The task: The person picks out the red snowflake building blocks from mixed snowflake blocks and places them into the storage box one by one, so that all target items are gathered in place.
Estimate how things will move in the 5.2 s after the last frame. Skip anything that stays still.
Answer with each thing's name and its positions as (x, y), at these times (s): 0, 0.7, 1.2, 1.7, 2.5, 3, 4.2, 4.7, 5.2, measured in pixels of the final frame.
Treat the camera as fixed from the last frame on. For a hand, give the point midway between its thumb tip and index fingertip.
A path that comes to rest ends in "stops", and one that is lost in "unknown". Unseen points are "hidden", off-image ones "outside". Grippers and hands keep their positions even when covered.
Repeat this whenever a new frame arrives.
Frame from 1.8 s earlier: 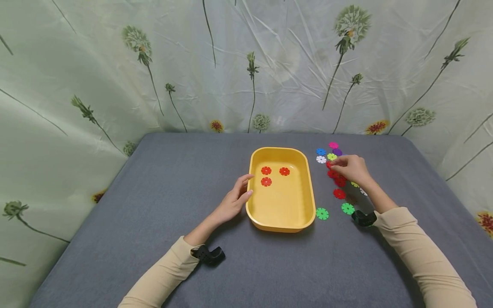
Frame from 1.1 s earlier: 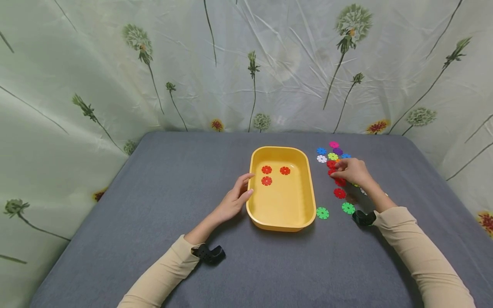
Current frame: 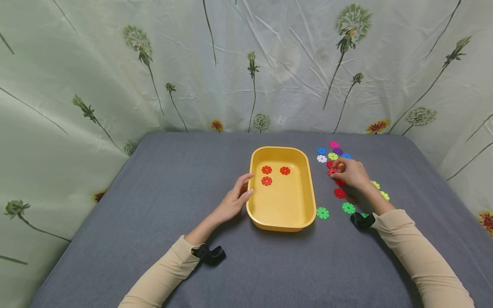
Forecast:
red snowflake block: (332, 172) (331, 171) (331, 169) (331, 166) (327, 161) (322, 159) (307, 160) (300, 164) (293, 168)
right hand: (332, 173) (330, 171) (331, 169) (331, 165) (326, 162) (321, 159) (305, 159) (298, 163) (291, 167)

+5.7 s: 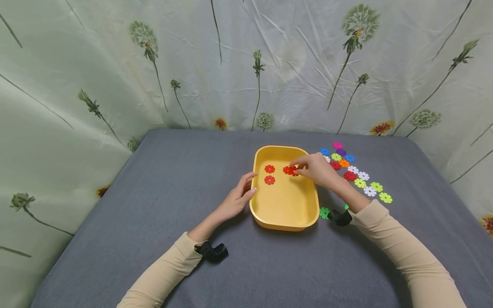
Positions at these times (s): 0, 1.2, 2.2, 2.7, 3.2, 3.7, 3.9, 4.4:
red snowflake block: (293, 171) (290, 180) stops
right hand: (291, 170) (286, 179) (286, 178) (289, 169) (296, 165) (310, 160) (314, 159) (325, 156)

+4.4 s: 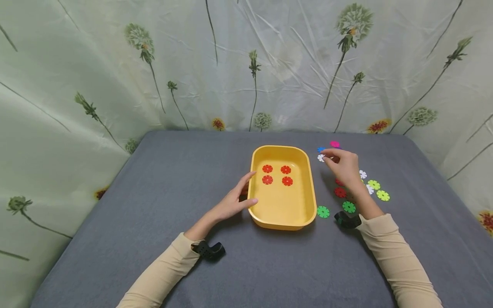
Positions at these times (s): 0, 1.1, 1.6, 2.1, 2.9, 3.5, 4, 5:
right hand: (322, 155) (332, 160) (334, 162) (332, 163) (329, 161) (329, 160) (329, 159) (325, 157)

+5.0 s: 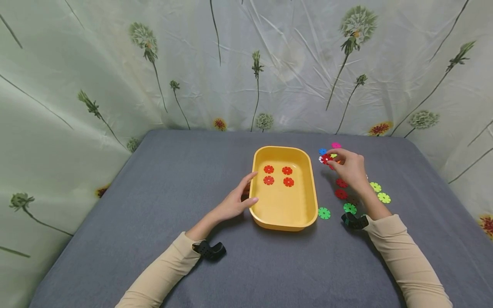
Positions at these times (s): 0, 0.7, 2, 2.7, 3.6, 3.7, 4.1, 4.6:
red snowflake block: (327, 159) (322, 158) (305, 165) (295, 170) (278, 180) (277, 181) (275, 186) (273, 190)
right hand: (327, 158) (322, 157) (305, 165) (293, 169) (277, 178) (276, 179) (273, 184) (270, 187)

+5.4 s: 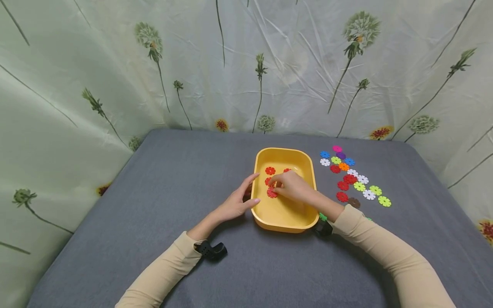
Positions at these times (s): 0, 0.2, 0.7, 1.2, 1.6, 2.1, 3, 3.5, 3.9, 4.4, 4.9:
right hand: (268, 190) (268, 190) (270, 186) (276, 181) (285, 176) (297, 172) (321, 166) (329, 168) (335, 170) (341, 177) (343, 182)

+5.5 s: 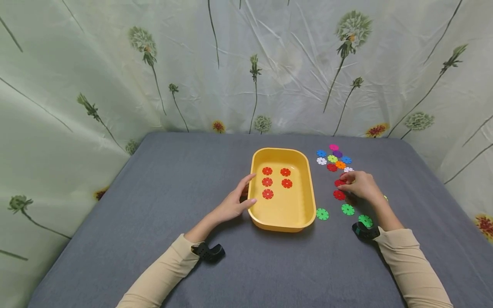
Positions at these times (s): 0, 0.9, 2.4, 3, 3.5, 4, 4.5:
red snowflake block: (340, 183) (338, 182) (332, 173) (326, 171) (318, 171) (309, 173) (303, 174)
right hand: (339, 185) (337, 183) (332, 171) (325, 170) (318, 171) (309, 173) (303, 175)

